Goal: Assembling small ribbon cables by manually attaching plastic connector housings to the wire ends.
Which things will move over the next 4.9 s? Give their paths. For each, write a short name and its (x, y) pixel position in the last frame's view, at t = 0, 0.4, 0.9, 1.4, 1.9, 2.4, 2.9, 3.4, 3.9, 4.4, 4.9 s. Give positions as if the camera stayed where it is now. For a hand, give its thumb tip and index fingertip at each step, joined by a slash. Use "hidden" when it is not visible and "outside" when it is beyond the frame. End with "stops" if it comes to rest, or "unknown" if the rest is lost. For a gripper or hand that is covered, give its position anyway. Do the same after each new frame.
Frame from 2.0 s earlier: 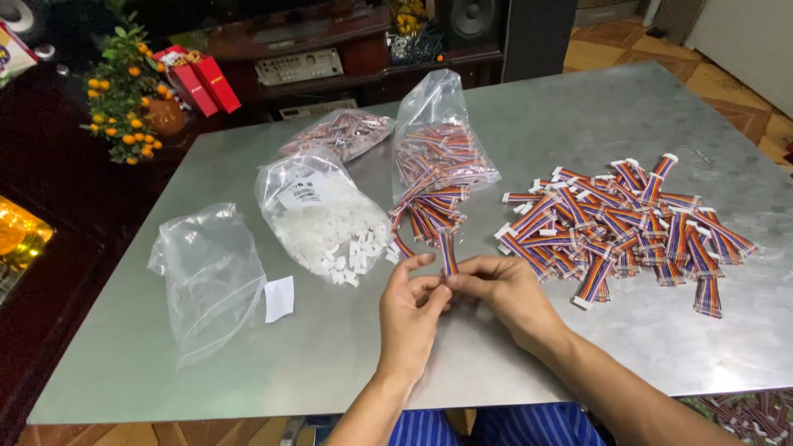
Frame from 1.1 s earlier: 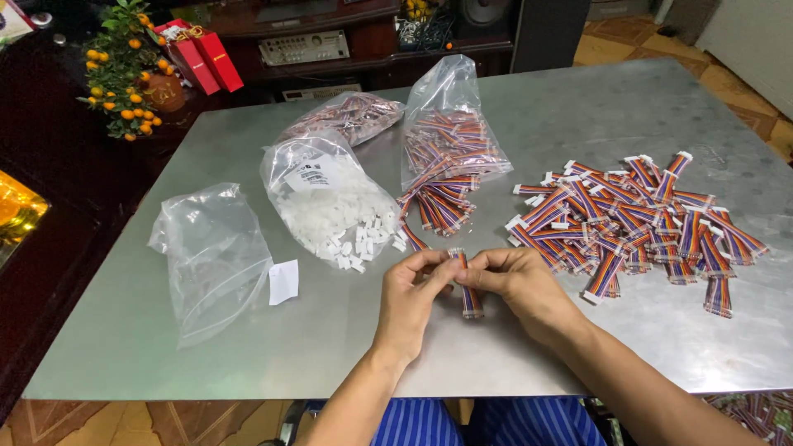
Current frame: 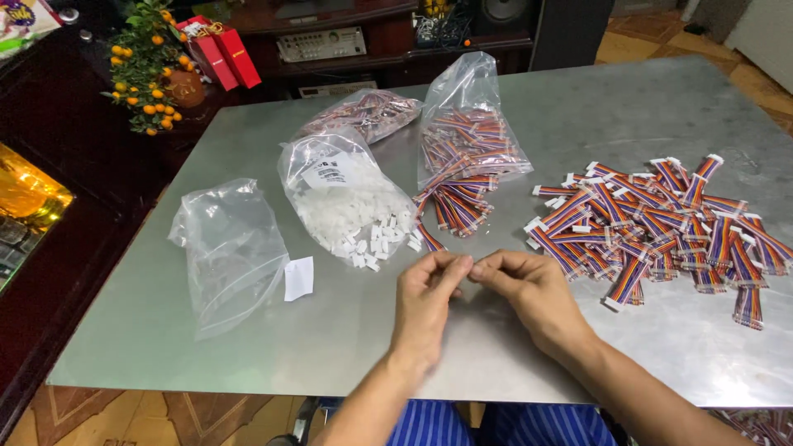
striped ribbon cable: (472, 269) (487, 254) (486, 256) (484, 259) (483, 258) (486, 251) (474, 264) (478, 266) (485, 270) (478, 273) (476, 273)
white plastic connector housing: hidden hidden (439, 261) (446, 265) (449, 257) (462, 252) (464, 255) (469, 262) (474, 267) (468, 270) (467, 270)
left hand: (468, 263)/(467, 266) (430, 267)/(431, 259) (438, 268)/(434, 255) (444, 267)/(447, 263) (446, 259)/(446, 255) (463, 260)/(465, 248) (460, 253)/(465, 244) (466, 257)/(472, 247) (471, 273)/(475, 254) stops
right hand: (471, 271)/(472, 282) (486, 258)/(487, 266) (486, 259)/(487, 266) (480, 261)/(481, 268) (479, 260)/(479, 268) (490, 254)/(491, 266) (477, 268)/(477, 274) (487, 265)/(487, 277) (486, 273)/(488, 285) (481, 274)/(481, 284) (476, 274)/(478, 284)

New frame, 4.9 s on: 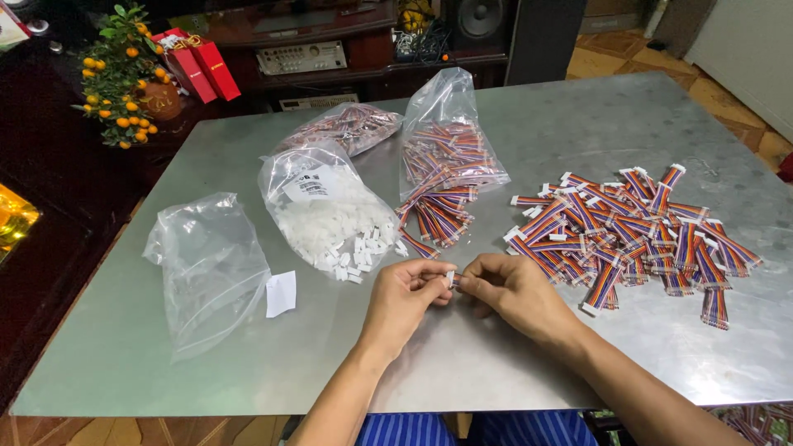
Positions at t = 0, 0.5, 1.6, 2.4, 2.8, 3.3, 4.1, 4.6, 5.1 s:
striped ribbon cable: (458, 281) (465, 277) (454, 282) (452, 276) (454, 276) (558, 249) stops
striped ribbon cable: (418, 244) (418, 244) (418, 244) (418, 244) (418, 244) (418, 244) (459, 244) (482, 255) (477, 256)
left hand: (450, 282)/(455, 266) (448, 280)/(453, 266) (449, 270)/(451, 290) (443, 264)/(440, 287) (445, 269)/(443, 291) (399, 251)/(405, 251) (466, 275)/(467, 270) (466, 287)/(470, 287) (470, 289)/(470, 295)
right hand: (458, 282)/(461, 291) (460, 285)/(463, 291) (459, 278)/(457, 290) (448, 278)/(459, 295) (453, 279)/(461, 298) (435, 253)/(435, 239) (472, 270)/(470, 258) (474, 257)/(488, 272) (466, 273)/(474, 285)

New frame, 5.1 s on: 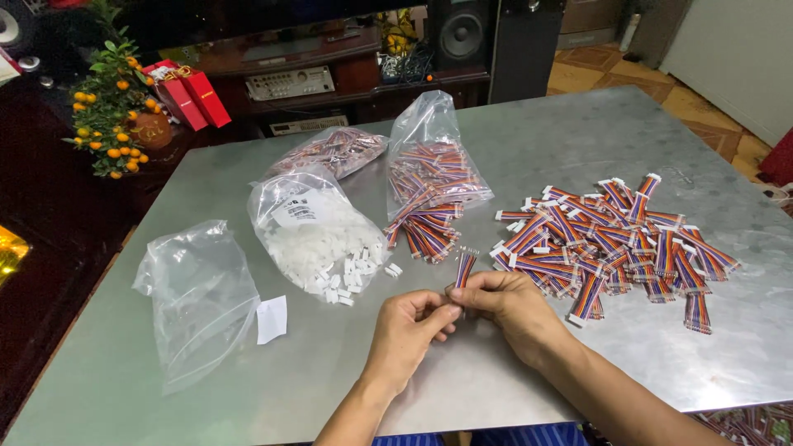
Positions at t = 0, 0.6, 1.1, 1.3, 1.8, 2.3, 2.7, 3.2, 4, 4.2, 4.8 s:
striped ribbon cable: (462, 275) (457, 326) (466, 334) (441, 295) (463, 277) (456, 284) (456, 283) (448, 288) (448, 294) (450, 295) (458, 303)
white plastic connector housing: hidden hidden hidden hidden hidden (425, 285) (435, 288) (431, 283) (439, 290) (441, 292) (448, 301)
left hand: (458, 308)/(458, 314) (451, 297)/(450, 298) (454, 298)/(453, 305) (435, 287)/(434, 294) (392, 292)/(394, 281) (420, 281)/(423, 280) (431, 283)/(434, 284) (428, 283)/(434, 272) (432, 286)/(441, 278) (435, 288)/(443, 281) (442, 304)/(451, 289)
right hand: (453, 293)/(461, 304) (443, 313)/(458, 325) (441, 310)/(468, 325) (441, 298)/(445, 313) (463, 279)/(467, 292) (457, 285)/(463, 299) (460, 283)/(459, 296) (455, 289)/(452, 300) (454, 294)/(455, 307) (454, 294)/(458, 313) (460, 306)/(464, 321)

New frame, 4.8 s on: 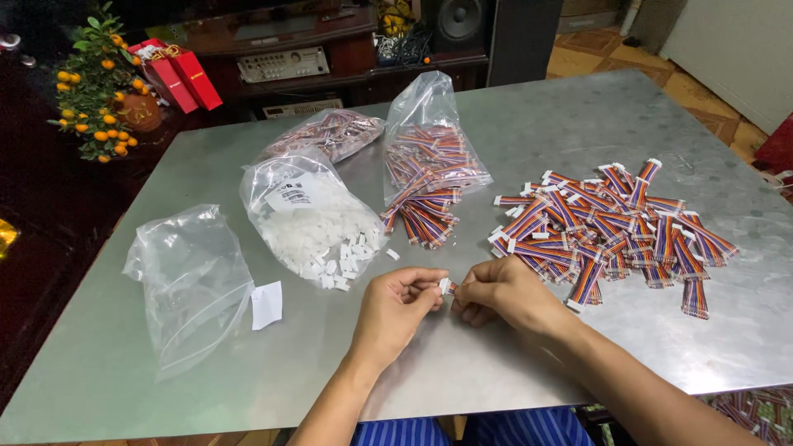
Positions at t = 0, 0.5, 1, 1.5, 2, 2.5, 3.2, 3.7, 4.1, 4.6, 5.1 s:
striped ribbon cable: (455, 289) (450, 289) (448, 289) (448, 287) (447, 286) (447, 286) (449, 281) (440, 289) stops
left hand: (439, 290)/(448, 274) (438, 291)/(447, 276) (437, 291)/(443, 276) (439, 288)/(444, 272) (436, 284)/(446, 272) (434, 285)/(447, 276) (433, 269)/(442, 275) (434, 274)/(431, 300) (432, 270)/(431, 295) (433, 272)/(437, 292) (426, 270)/(422, 294)
right hand: (457, 292)/(460, 306) (450, 289)/(456, 302) (448, 289)/(450, 298) (448, 296)/(454, 301) (447, 291)/(453, 299) (450, 284)/(452, 294) (445, 286)/(453, 294) (443, 282)/(445, 296) (440, 282)/(444, 291) (439, 286)/(444, 299) (437, 287)/(445, 305)

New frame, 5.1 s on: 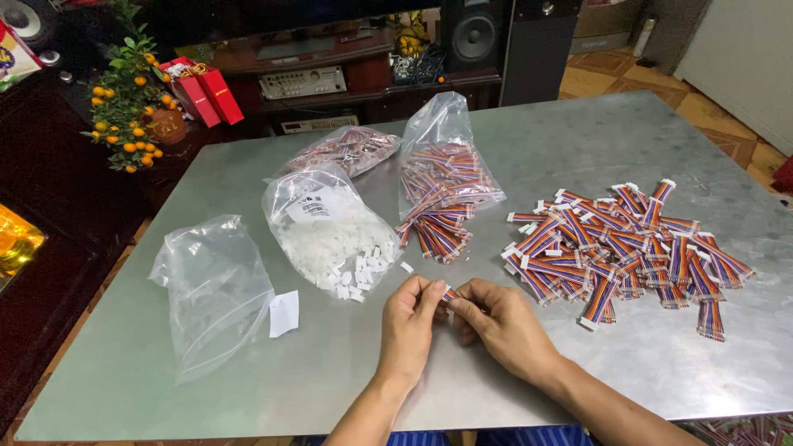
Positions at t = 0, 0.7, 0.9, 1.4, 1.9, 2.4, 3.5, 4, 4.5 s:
striped ribbon cable: (454, 297) (494, 275) (506, 269) (534, 253) stops
striped ribbon cable: hidden hidden (462, 237) (449, 268) (468, 278) (477, 301) (475, 287) (471, 289) (467, 287)
white plastic connector housing: (406, 266) (406, 266) (406, 266) (406, 266) (406, 266) (406, 266) hidden (417, 295) (431, 284)
left hand: (441, 283)/(436, 307) (426, 277)/(426, 276) (431, 278)/(432, 278) (457, 296)/(463, 305) (467, 311)/(466, 324) (473, 312)/(477, 298) (407, 287)/(410, 255) (422, 303)/(416, 292) (428, 286)/(431, 289)
right hand: (451, 301)/(458, 319) (444, 256)/(457, 249) (470, 235)/(460, 230) (466, 291)/(461, 278) (462, 298)/(467, 307) (468, 288)/(478, 302) (469, 282)/(475, 296) (466, 288)/(474, 303) (465, 288)/(473, 303)

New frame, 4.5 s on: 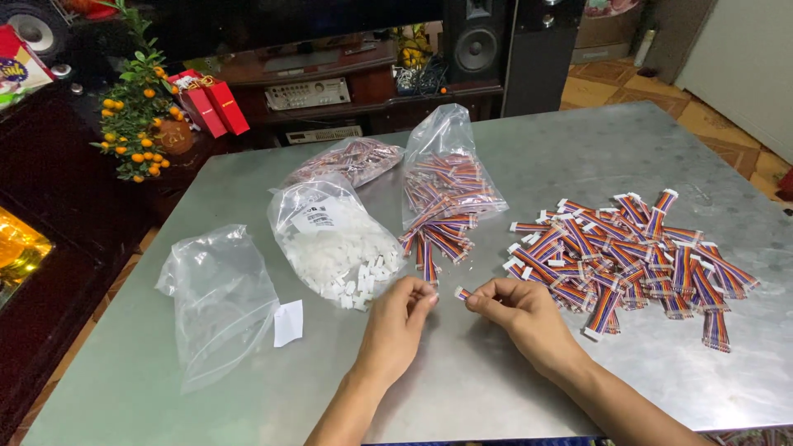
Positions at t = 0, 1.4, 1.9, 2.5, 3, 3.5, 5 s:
white plastic connector housing: (434, 295) (458, 303) (460, 305) (458, 305) (457, 307) (455, 302) hidden
left hand: (431, 296)/(434, 300) (452, 297)/(460, 291) (453, 309)/(462, 294) (456, 307)/(460, 296) (454, 307)/(461, 298) (453, 296)/(459, 308) (415, 279)/(421, 290)
right hand: (468, 299)/(475, 314) (471, 307)/(477, 322) (475, 315)/(475, 326) (467, 307)/(475, 319) (466, 308)/(470, 320) (457, 312)/(463, 316) (507, 277)/(511, 274)

